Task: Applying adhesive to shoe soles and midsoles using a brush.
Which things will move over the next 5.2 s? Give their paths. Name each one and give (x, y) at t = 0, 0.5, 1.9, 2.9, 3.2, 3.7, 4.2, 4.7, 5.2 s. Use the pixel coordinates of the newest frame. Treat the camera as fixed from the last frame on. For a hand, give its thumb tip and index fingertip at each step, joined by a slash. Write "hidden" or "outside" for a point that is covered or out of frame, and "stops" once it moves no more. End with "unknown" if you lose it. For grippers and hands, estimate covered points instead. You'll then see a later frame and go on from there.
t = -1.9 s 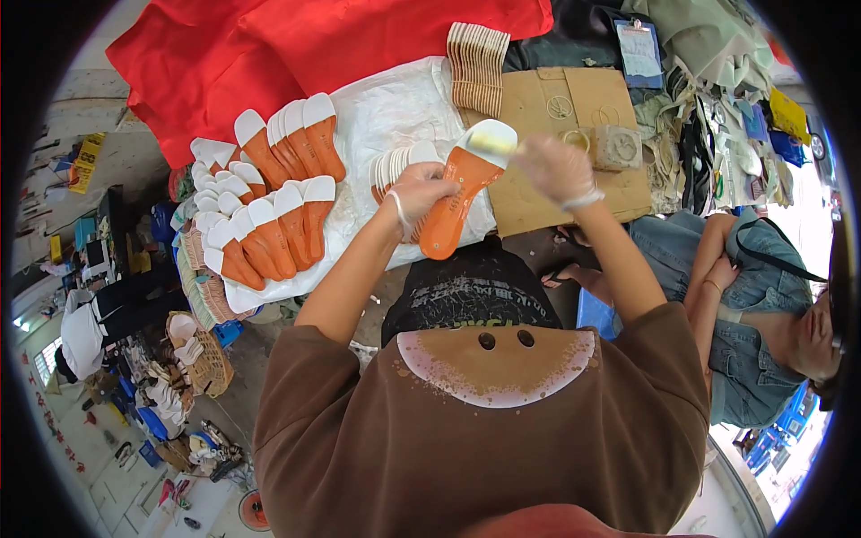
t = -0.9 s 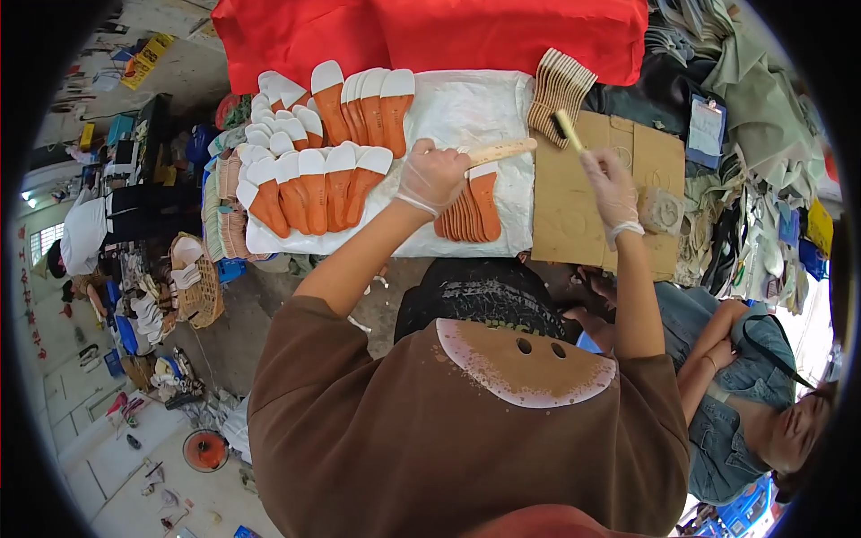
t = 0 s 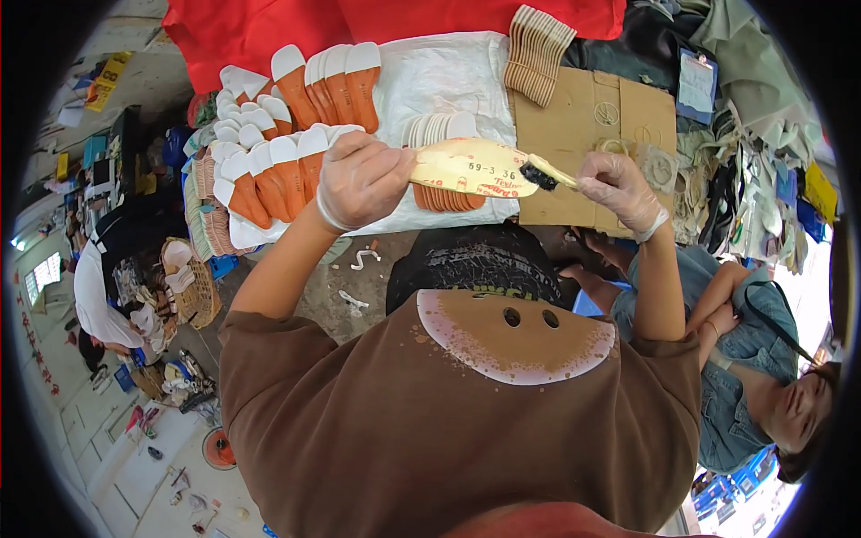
yellow-handled glue brush: (549, 174) (555, 178) (598, 163) (608, 168) (601, 183) (591, 167) (571, 155) (562, 155) (616, 158)
orange and white insole: (451, 167) (468, 183) (340, 158) stops
orange and white insole: (467, 166) (467, 166) (467, 166) (467, 166) (466, 170) (488, 159) (509, 176) (509, 171) (511, 105)
left hand: (402, 165)/(412, 156) (395, 166)/(412, 155) (333, 166)/(323, 172) (456, 138)/(450, 111) (461, 137)/(460, 115) (495, 111)/(494, 101) (525, 95)/(530, 93) (513, 83)/(521, 82) (449, 67)/(455, 46)
right hand: (577, 183)/(584, 191) (585, 186)/(588, 195) (604, 179)/(604, 190) (609, 178)/(601, 184) (602, 188)/(590, 190) (604, 177)/(592, 180) (593, 169)/(601, 160) (584, 169)/(586, 160) (623, 185)/(625, 180)

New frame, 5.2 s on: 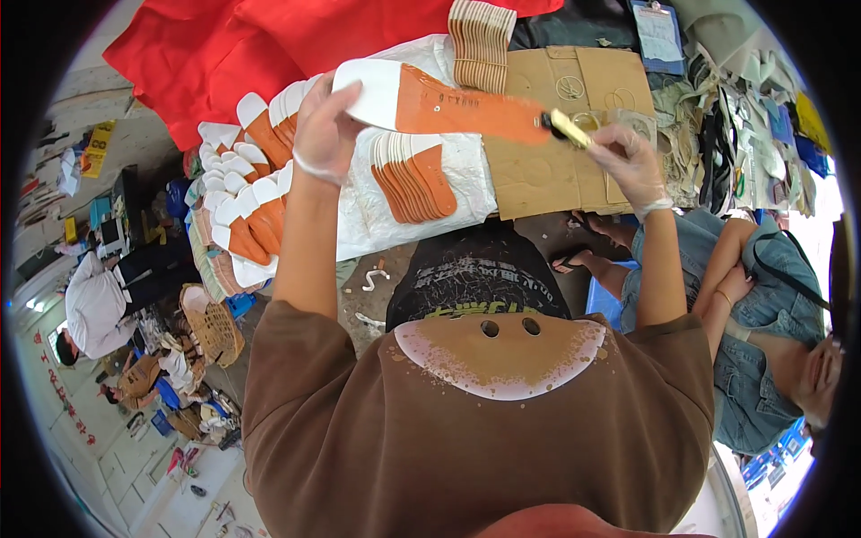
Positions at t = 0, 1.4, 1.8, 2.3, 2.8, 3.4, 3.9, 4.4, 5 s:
yellow-handled glue brush: (570, 129) (516, 114) (493, 110) (538, 146) (503, 127) (485, 96) (503, 28) (476, 63) (482, 106)
orange and white insole: (437, 105) (464, 143) (445, 164) (423, 113) (457, 105) (449, 123) (458, 98) (451, 134) (417, 159)
left hand: (359, 88)/(365, 64) (442, 92)/(450, 75) (416, 93)/(429, 78) (356, 97)/(363, 75) (438, 142)/(423, 136) (438, 126)/(432, 117) (432, 106)/(425, 96) (448, 135)/(454, 134) (413, 152)/(421, 150)
right hand: (584, 156)/(586, 150) (531, 142)/(530, 140) (517, 130)/(519, 123) (555, 166)/(559, 163) (513, 153)/(521, 153) (470, 142)/(488, 106) (487, 64)/(505, 51) (494, 79)/(514, 71) (502, 116)/(523, 111)

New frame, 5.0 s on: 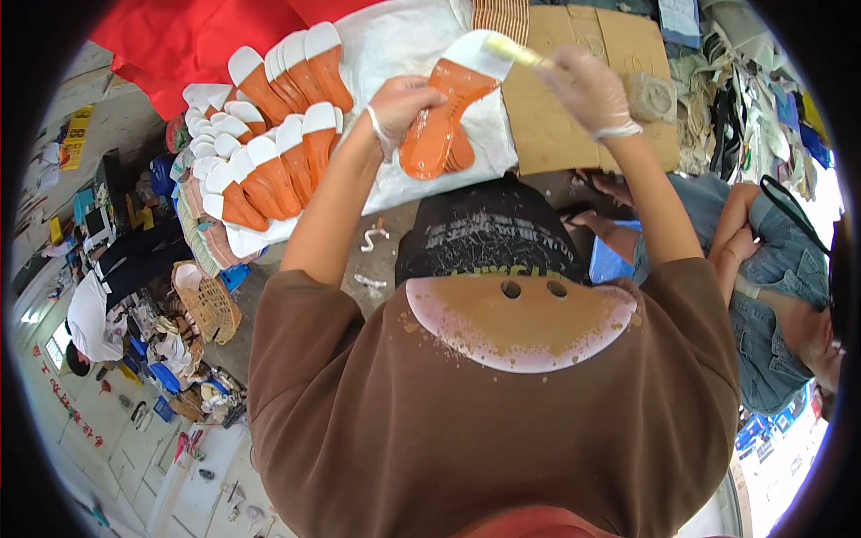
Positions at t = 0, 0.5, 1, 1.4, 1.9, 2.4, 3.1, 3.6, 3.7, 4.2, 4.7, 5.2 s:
yellow-handled glue brush: (519, 52) (536, 47) (478, 64) (520, 78) (538, 102) (532, 84) (582, 66) (615, 108) (612, 100) (616, 99) (610, 114) (559, 85)
orange and white insole: (451, 101) (448, 105) (443, 63) (431, 81) (458, 116) (458, 110) (331, 142) (315, 144) (315, 144) (315, 144) (315, 144) hidden
orange and white insole: (450, 121) (450, 121) (450, 121) (450, 121) (450, 121) (450, 121) (450, 121) (450, 121) (450, 121) (450, 121) (461, 128) (496, 117)
left hand: (445, 94)/(452, 93) (440, 102)/(446, 104) (411, 84)/(409, 86) (385, 97)/(388, 91) (381, 117)/(394, 100) (384, 102)/(393, 85) (330, 156)/(321, 161) (387, 108)/(367, 84) (428, 103)/(411, 75) (434, 96)/(425, 75) (446, 103)/(442, 81) (485, 55)/(487, 42)
right hand: (541, 64)/(561, 61) (554, 71)/(570, 72) (510, 80)/(527, 88) (553, 95)/(570, 107) (575, 111)/(591, 120) (569, 104)/(581, 105) (597, 85)/(592, 85) (619, 120)/(626, 128) (616, 113)/(623, 118) (608, 110)/(608, 118) (618, 123)/(603, 123) (580, 100)/(582, 96)

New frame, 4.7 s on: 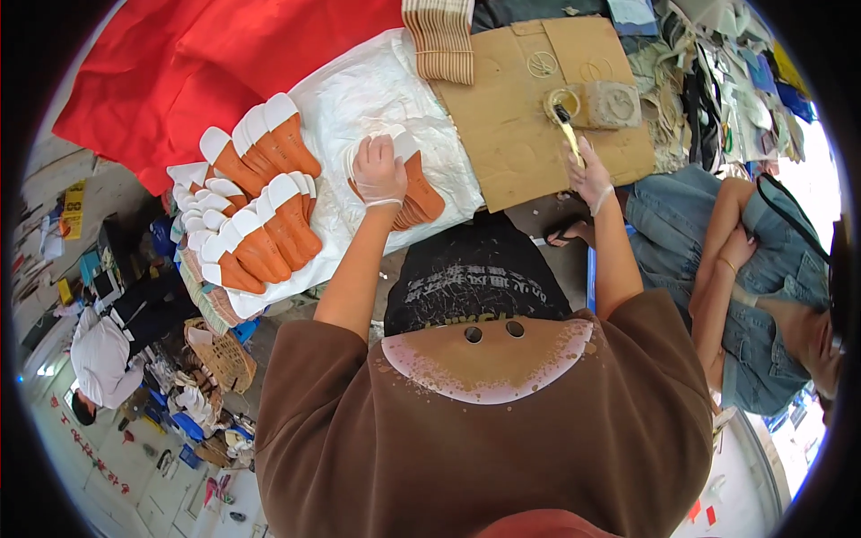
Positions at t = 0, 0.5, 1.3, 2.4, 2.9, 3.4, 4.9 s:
yellow-handled glue brush: (568, 132) (494, 128) (530, 125) (493, 117) (455, 123) (463, 192) (468, 41)
orange and white insole: (418, 182) (439, 175) (392, 121) (411, 121) (421, 181) (393, 162) (436, 101)
left hand: (398, 162)/(390, 141) (410, 120)/(415, 101) (308, 128)/(307, 96) (401, 128)/(401, 111) (377, 110)/(389, 97) (329, 107)/(342, 95) (417, 124)/(400, 99)
right hand: (577, 140)/(562, 143) (517, 139)/(521, 133) (551, 144)/(553, 140) (517, 121)/(506, 133) (474, 146)/(476, 142) (489, 190)/(487, 181) (453, 95)/(473, 76)

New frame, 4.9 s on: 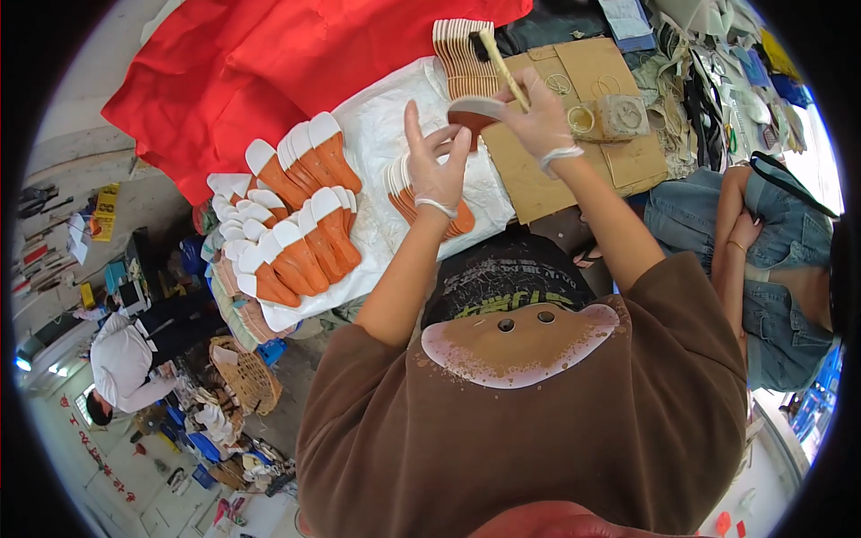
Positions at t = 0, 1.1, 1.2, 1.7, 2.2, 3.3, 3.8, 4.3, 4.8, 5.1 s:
yellow-handled glue brush: (500, 65) (520, 104) (508, 138) (529, 98) (491, 156) (525, 140) (583, 141) (579, 129) (553, 161) (576, 152)
orange and white insole: (475, 117) (470, 163) (471, 161) (472, 137) (417, 156) (348, 222) stops
left hand: (462, 133)/(445, 115) (471, 172)/(471, 173) (469, 170)/(470, 170) (440, 168)/(435, 164) (393, 171)/(393, 153) (359, 237)/(349, 239) (356, 237)/(334, 241) (391, 200)/(373, 191) (430, 171)/(421, 153) (425, 174)/(420, 157)
right hand: (490, 110)/(506, 94) (535, 121)/(552, 117) (533, 137)/(549, 131) (546, 117)/(558, 124) (517, 170)/(533, 171) (545, 149)/(549, 158) (589, 153)/(596, 160) (578, 144)/(585, 147) (568, 156)/(562, 168) (588, 155)/(576, 162)

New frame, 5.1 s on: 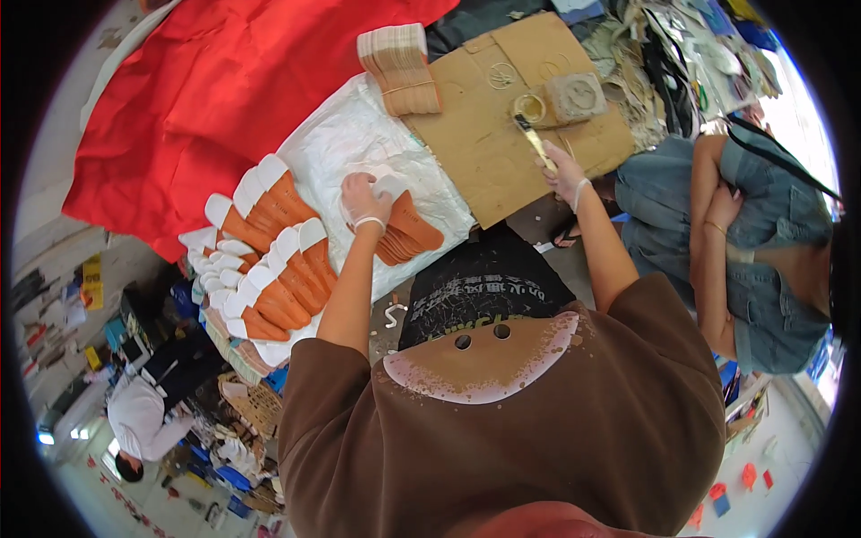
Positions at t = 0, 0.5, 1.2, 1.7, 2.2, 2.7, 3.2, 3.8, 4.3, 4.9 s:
yellow-handled glue brush: (534, 141) (471, 146) (460, 189) (507, 91) (498, 118) (492, 133) (454, 131) (439, 162) (494, 124) (463, 145)
orange and white insole: (408, 215) (412, 183) (406, 201) (391, 140) (416, 157) (351, 126) (406, 172) (401, 210) (376, 158) (370, 162)
left hand: (381, 192)/(372, 176) (376, 150)/(382, 138) (358, 137)/(372, 123) (333, 166)/(315, 131) (401, 215)/(374, 215) (399, 190)/(366, 171) (376, 135)/(373, 134) (348, 143)/(365, 140) (334, 174)/(328, 149) (374, 184)/(361, 180)
right hand: (547, 143)/(536, 152) (496, 157)/(492, 161) (488, 186)/(489, 176) (525, 113)/(530, 112) (511, 141)/(519, 136) (513, 158)/(507, 159) (478, 152)/(477, 158) (467, 166)/(469, 155) (512, 146)/(521, 148) (465, 188)/(472, 170)

